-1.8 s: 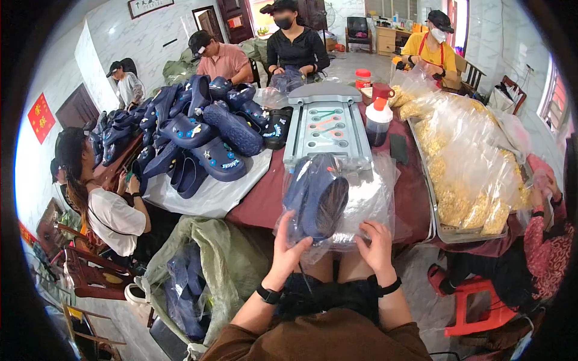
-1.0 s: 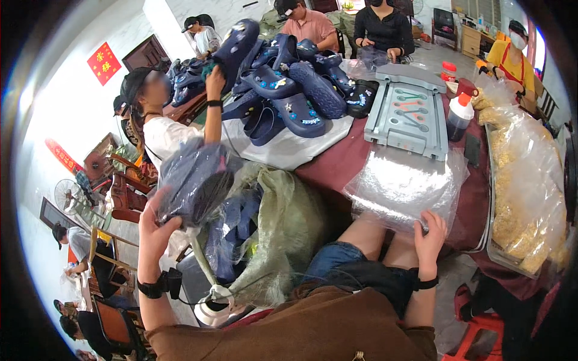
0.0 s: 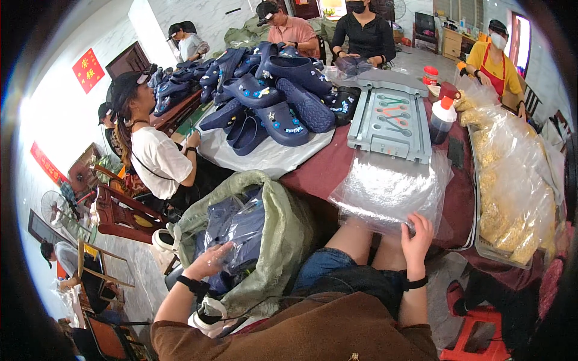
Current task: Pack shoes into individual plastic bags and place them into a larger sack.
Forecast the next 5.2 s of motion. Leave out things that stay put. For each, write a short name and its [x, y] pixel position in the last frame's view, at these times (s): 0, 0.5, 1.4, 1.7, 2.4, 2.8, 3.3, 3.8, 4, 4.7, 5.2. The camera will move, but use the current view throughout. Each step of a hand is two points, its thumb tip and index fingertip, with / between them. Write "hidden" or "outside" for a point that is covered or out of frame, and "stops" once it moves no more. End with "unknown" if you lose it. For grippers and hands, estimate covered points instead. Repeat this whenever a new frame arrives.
navy clog pair wrapped in clear plastic: [237, 235] [257, 228] stops
navy clog with lettering and star charms: [283, 124] [283, 124] [283, 124] [283, 124] [276, 124] [286, 130] [303, 139] [376, 179] [374, 180] [378, 180] [408, 203]
navy clog with bunny and flower charms: [253, 92] [253, 92] [253, 92] [253, 92] [253, 92] [251, 90] [287, 119] [287, 119] [287, 119] [318, 138] [381, 187]
left hand: [228, 269]/[237, 245] [244, 270]/[246, 238] [106, 197]/[127, 176] [200, 86]/[213, 82] [287, 142]/[281, 139] [276, 112]/[259, 104] [300, 127]/[288, 120] [364, 177]/[363, 166] [313, 121]/[299, 101] [307, 131]/[306, 138] [371, 171]/[370, 173]
right hand: [405, 225]/[411, 217] [405, 225]/[411, 218] [408, 223]/[414, 215] [405, 225]/[411, 217] [401, 227]/[407, 219] [404, 233]/[410, 222] [405, 232]/[411, 222] [404, 232]/[411, 222] [405, 231]/[412, 221] [360, 202]/[365, 186] [409, 225]/[414, 220]

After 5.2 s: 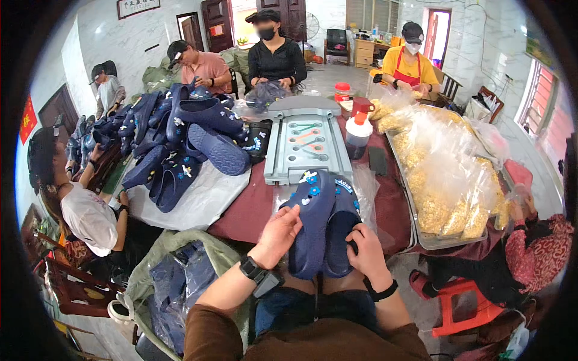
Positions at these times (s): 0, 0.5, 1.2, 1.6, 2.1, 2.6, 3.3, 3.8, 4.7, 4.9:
navy clog with lettering and star charms: [341, 224] [350, 224] [341, 219] [342, 216] [339, 209] [357, 204] hidden hidden hidden hidden
navy clog with bunny and flower charms: [309, 221] [312, 221] [311, 221] [316, 220] [314, 218] [329, 220] [387, 215] [389, 216] [380, 217] [380, 217]
clear plastic bag: [366, 199] [366, 199] [366, 199] [366, 199] [366, 199] [366, 199] [320, 220] [313, 227] [300, 194] [304, 197]
left hand: [295, 206]/[295, 208] [329, 276]/[311, 249] [325, 267]/[321, 249] [324, 269]/[317, 245] [330, 274]/[327, 248] [321, 267]/[321, 254] [314, 253]/[322, 238] [262, 249]/[275, 242] [305, 231]/[300, 205] [296, 222]/[290, 205]
right hand: [348, 246]/[351, 241] [335, 270]/[345, 249] [343, 266]/[344, 245] [329, 270]/[362, 230] [332, 265]/[365, 228] [357, 253]/[379, 222] [400, 262]/[407, 243] [400, 262]/[406, 243] [393, 263]/[404, 241] [393, 262]/[404, 241]

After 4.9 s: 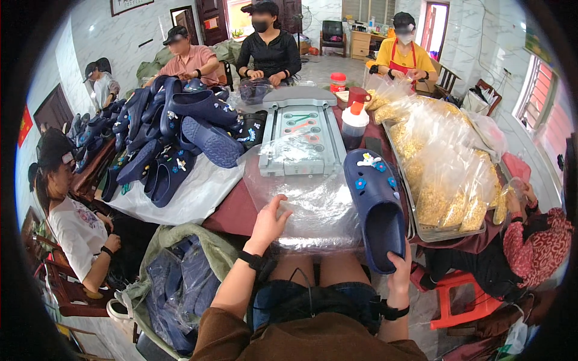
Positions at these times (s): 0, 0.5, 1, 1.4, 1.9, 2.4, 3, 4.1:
navy clog with lettering and star charms: hidden hidden hidden hidden hidden [365, 182] [376, 185] [368, 207]
navy clog with bunny and flower charms: [376, 208] [376, 208] [381, 206] [376, 211] [388, 208] [349, 219] [360, 220] [340, 234]
clear plastic bag: [298, 188] [301, 186] [297, 183] [294, 183] [238, 149] [282, 183] [258, 182] [300, 177]
left hand: [290, 214]/[284, 197] [308, 244]/[300, 212] [295, 212]/[297, 204] [293, 206]/[296, 205] [232, 192]/[241, 179] [278, 209]/[290, 201] [280, 211]/[285, 202] [283, 231]/[290, 209]
right hand: [390, 254]/[401, 233] [391, 255]/[402, 233] [398, 256]/[403, 234] [400, 261]/[407, 236] [404, 266]/[409, 240] [384, 264]/[389, 234] [389, 262]/[393, 237] [376, 264]/[390, 237]

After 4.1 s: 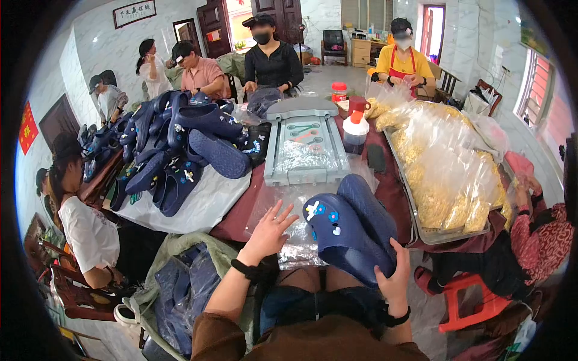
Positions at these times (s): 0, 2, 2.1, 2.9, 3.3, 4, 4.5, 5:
navy clog with lettering and star charms: [370, 212] [360, 221] [359, 222] [357, 230] [362, 220] [352, 219] [355, 219] [355, 215]
navy clog with bunny and flower charms: [343, 239] [338, 254] [336, 253] [332, 256] [337, 250] [329, 247] [328, 248] [328, 241]
clear plastic bag: [303, 185] [276, 186] [271, 182] [298, 175] [297, 166] [296, 178] [295, 185] [297, 191]
left hand: [288, 238]/[295, 217] [285, 203]/[290, 198] [291, 208]/[294, 199] [311, 211]/[320, 197] [327, 230]/[339, 211] [301, 221]/[295, 213] [297, 223]/[282, 212] [316, 255]/[295, 220]
right hand: [379, 268]/[392, 241] [378, 283]/[388, 252] [377, 281]/[387, 251] [364, 280]/[376, 252] [365, 275]/[381, 251] [359, 274]/[374, 249] stops

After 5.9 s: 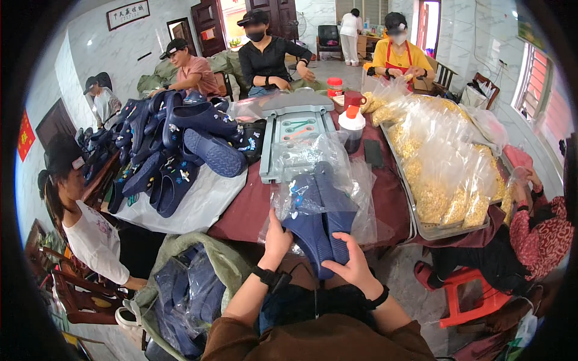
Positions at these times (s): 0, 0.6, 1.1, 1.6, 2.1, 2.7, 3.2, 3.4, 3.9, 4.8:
navy clog with lettering and star charms: [338, 215] [335, 210] [333, 206] [334, 203] [335, 206] [328, 207] [328, 207] [327, 210] [334, 217] [340, 215]
navy clog with bunny and flower charms: [307, 221] [304, 219] [304, 219] [304, 218] [306, 215] [299, 215] [297, 213] [297, 215] [301, 223] [306, 218]
clear plastic bag: [316, 180] [321, 185] [315, 184] [313, 185] [314, 186] [315, 191] [312, 183] [312, 188] [321, 202] [318, 216]
left hand: [285, 229]/[272, 208] [335, 284]/[309, 232] [280, 228]/[270, 210] [279, 207]/[277, 207] [279, 223]/[281, 225] [309, 261]/[265, 218] [321, 276]/[282, 223] [323, 275]/[284, 224] [289, 252]/[259, 225] [289, 276]/[286, 268]
right hand: [324, 262]/[336, 235] [360, 218]/[371, 203] [317, 282]/[326, 239] [317, 276]/[320, 241] [317, 272]/[323, 237] [336, 246]/[362, 207] [328, 251]/[350, 210] [323, 278]/[342, 222] [331, 283]/[354, 233] [322, 269]/[361, 235]

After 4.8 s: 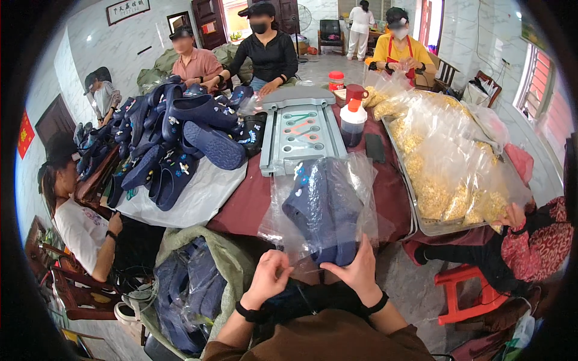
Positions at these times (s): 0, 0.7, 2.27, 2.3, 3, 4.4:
navy clog with lettering and star charms: [343, 209] [335, 211] [337, 213] [337, 214] [337, 215] [145, 276]
navy clog with bunny and flower charms: [309, 211] [302, 215] [304, 217] [304, 218] [302, 218] [127, 259]
clear plastic bag: [321, 209] [319, 208] [320, 210] [320, 210] [319, 212] [140, 250]
left hand: [290, 270]/[287, 261] [313, 268]/[288, 235] [302, 258]/[301, 254] [300, 258]/[300, 254] [285, 252]/[275, 231] [121, 302]/[104, 277]
right hand: [324, 263]/[364, 230] [332, 271]/[346, 239] [320, 277]/[347, 241] [320, 276]/[348, 240] [348, 260]/[366, 233] [245, 272]/[238, 262]

